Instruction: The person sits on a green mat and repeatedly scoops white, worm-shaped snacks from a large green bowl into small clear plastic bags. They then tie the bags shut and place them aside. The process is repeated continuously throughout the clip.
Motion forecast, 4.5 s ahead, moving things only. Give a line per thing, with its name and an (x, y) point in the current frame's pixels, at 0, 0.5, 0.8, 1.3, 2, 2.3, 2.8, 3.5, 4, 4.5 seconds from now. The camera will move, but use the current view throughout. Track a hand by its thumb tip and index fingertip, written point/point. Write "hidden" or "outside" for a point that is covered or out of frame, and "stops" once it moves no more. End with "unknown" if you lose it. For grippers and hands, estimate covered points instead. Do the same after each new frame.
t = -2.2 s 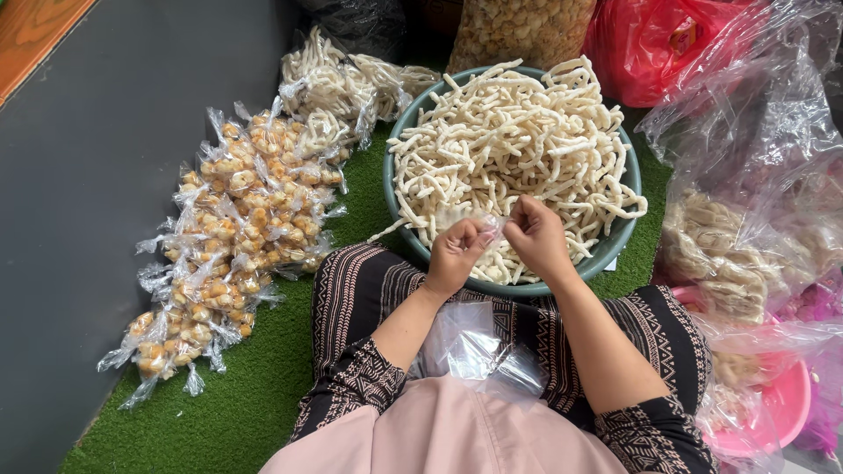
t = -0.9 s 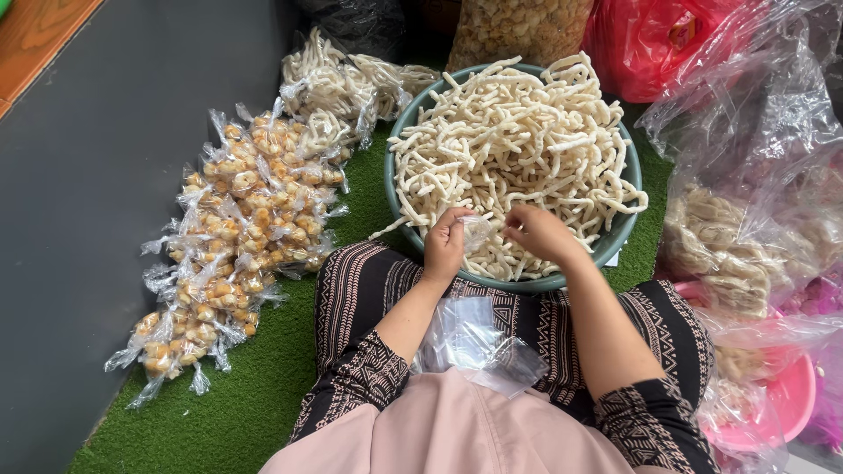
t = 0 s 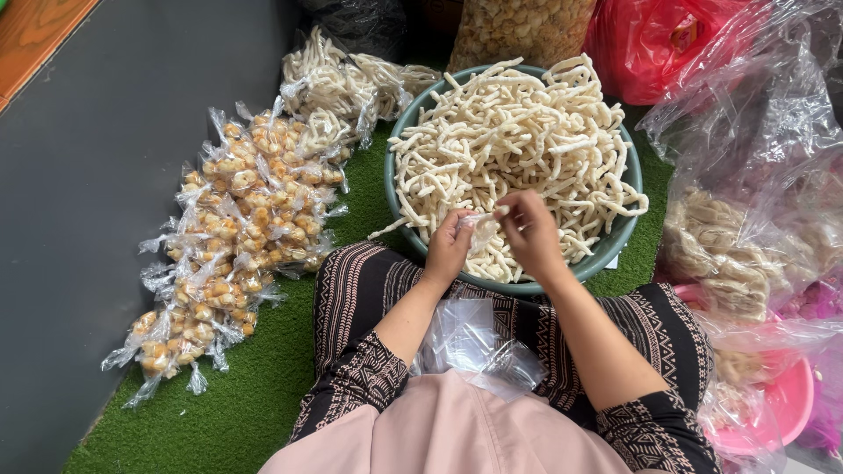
white worm-shaped snack stick: hidden hidden hidden hidden (521, 201) (515, 207) (483, 230) hidden hidden hidden
white worm-shaped snack stick: hidden hidden hidden hidden hidden hidden hidden hidden (510, 201) (479, 222)
left hand: (472, 222)/(477, 217) (483, 241)/(484, 234) (487, 238)/(490, 234) (461, 222)/(457, 219) (471, 227)/(465, 202) (469, 217)/(478, 215) (454, 212)/(468, 204) (463, 222)/(476, 219) stops
right hand: (499, 213)/(498, 206) (477, 232)/(484, 219) (484, 207)/(484, 204) (648, 172)/(692, 135) (528, 200)/(522, 194) (538, 203)/(528, 197) (504, 229)/(497, 225) (487, 211)/(493, 207) (539, 191)/(535, 187) (486, 234)/(483, 226)

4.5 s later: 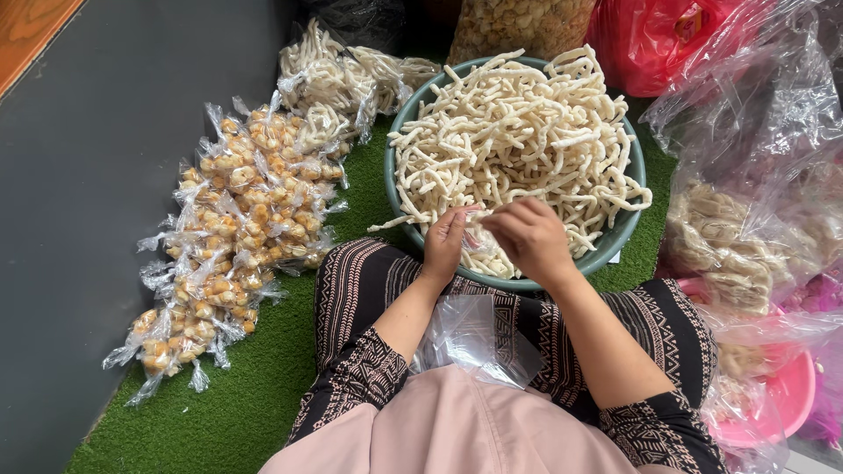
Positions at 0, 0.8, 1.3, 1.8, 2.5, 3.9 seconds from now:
right hand: (487, 229)/(484, 221) (484, 231)/(470, 222) (498, 222)/(505, 217) (525, 213)/(528, 211) (490, 252)/(472, 238) (492, 221)/(491, 198)

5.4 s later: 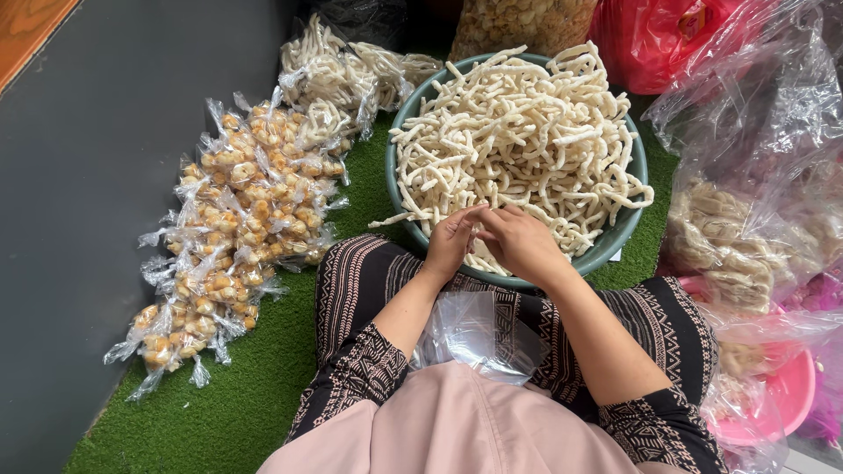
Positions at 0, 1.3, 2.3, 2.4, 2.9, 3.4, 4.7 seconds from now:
small clear plastic bag: (479, 245) (498, 241) (496, 243) (496, 243) (497, 249) (493, 249) (490, 238)
left hand: (474, 214)/(488, 206) (477, 215)/(488, 206) (477, 218)/(491, 215) (477, 217)/(492, 213) (498, 239)/(495, 233) (490, 234)/(493, 228) (473, 225)/(479, 203)
right hand: (482, 236)/(482, 221) (553, 182)/(552, 173) (525, 194)/(524, 180) (532, 192)/(527, 179) (494, 217)/(505, 172) (489, 219)/(486, 206) (489, 240)/(518, 237)

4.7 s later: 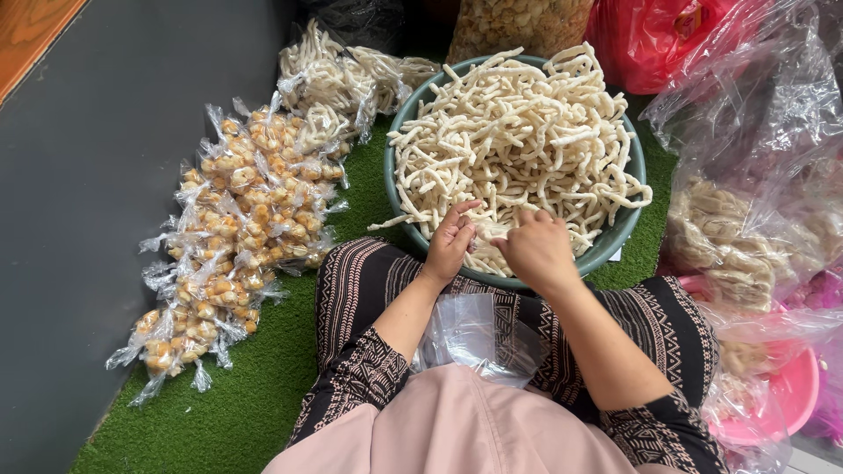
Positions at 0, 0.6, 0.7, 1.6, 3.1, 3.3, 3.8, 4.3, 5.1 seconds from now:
small clear plastic bag: (490, 240) (499, 238) (500, 242) (550, 182) (494, 194) (512, 207) (486, 195) (471, 187) (514, 213)
white worm-shaped snack stick: hidden hidden hidden hidden (575, 168) (597, 148) hidden hidden hidden
left hand: (473, 227)/(479, 205) (481, 234)/(483, 206) (486, 236)/(490, 211) (485, 227)/(479, 195) (486, 236)/(486, 204) (495, 250)/(498, 208) (479, 234)/(479, 197) (472, 225)/(468, 181) (484, 226)/(507, 215)
right hand: (489, 242)/(518, 238) (508, 265)/(528, 243) (508, 272)/(530, 249) (575, 172)/(570, 161) (600, 148)/(611, 141) (637, 145)/(650, 142) (538, 195)/(538, 180) (524, 258)/(513, 244) (644, 143)/(658, 127)

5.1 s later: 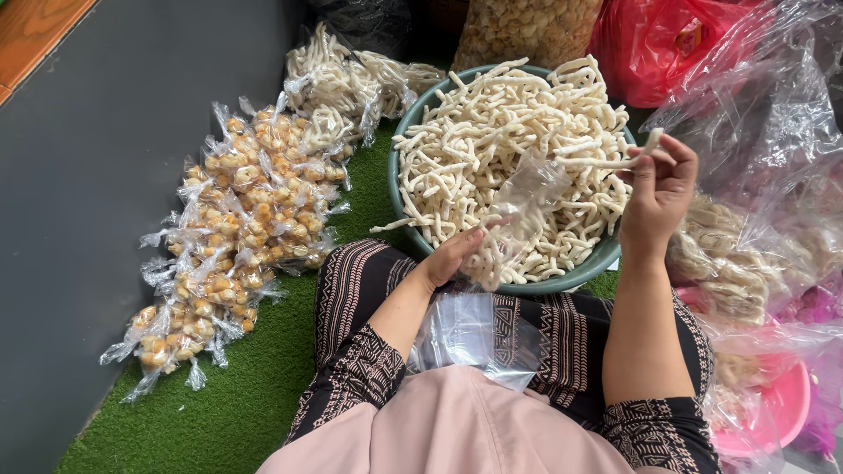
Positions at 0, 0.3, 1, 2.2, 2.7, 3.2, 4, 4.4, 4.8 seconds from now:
small clear plastic bag: (514, 220) (521, 223) (509, 241) (491, 202) (494, 203) (519, 214) (523, 220) (517, 227) (508, 235)
white worm-shaped snack stick: (609, 162) (559, 183) (519, 225) hidden hidden hidden hidden hidden hidden
white worm-shaped snack stick: hidden hidden hidden hidden hidden (570, 175) (562, 182) (530, 207) hidden
left hand: (483, 232)/(506, 222) (494, 255)/(509, 222) (499, 262)/(509, 231) (488, 247)/(488, 211) (478, 225)/(486, 201) (498, 259)/(502, 212) (499, 269)/(505, 216) (499, 267)/(504, 214) (494, 240)/(501, 215)
right hand: (643, 155)/(657, 140) (574, 184)/(577, 166) (541, 214)/(532, 198) (536, 204)/(539, 195) (547, 209)/(537, 201) (586, 180)/(591, 173) (589, 182)/(593, 169) (550, 207)/(547, 200) (527, 222)/(525, 211)

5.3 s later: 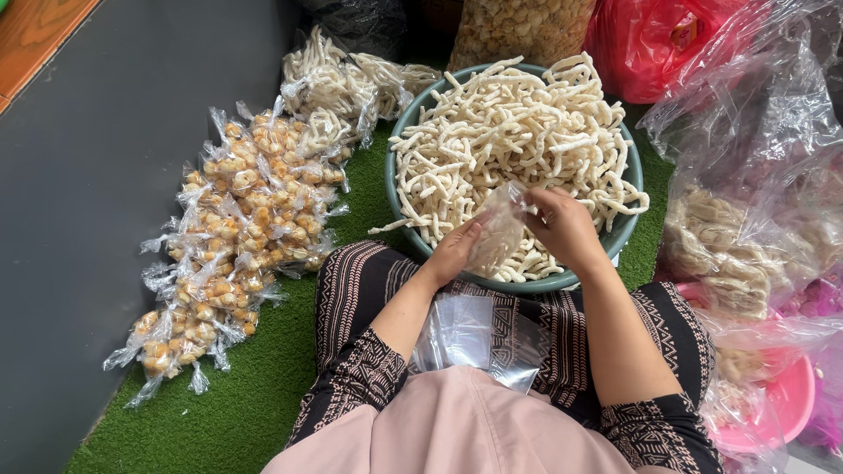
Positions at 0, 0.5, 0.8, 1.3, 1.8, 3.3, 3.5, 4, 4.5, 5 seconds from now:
small clear plastic bag: (497, 229) (483, 233) (482, 236) (488, 230) (465, 213) (471, 212) (470, 210) (486, 218) (491, 227) (505, 246)
left hand: (479, 223)/(494, 211) (464, 216)/(481, 203) (465, 216)/(483, 200) (494, 257)/(480, 194) (473, 231)/(456, 186) (468, 220)/(462, 184) (464, 217)/(463, 184) (489, 244)/(476, 187) (498, 251)/(490, 195) (501, 252)/(516, 231)
right hand: (524, 221)/(521, 205) (495, 220)/(491, 209) (491, 229)/(490, 218) (509, 228)/(509, 222) (519, 212)/(511, 195) (536, 204)/(539, 188) (515, 200)/(517, 185) (563, 161)/(571, 150) (511, 199)/(503, 191) (522, 233)/(521, 223)

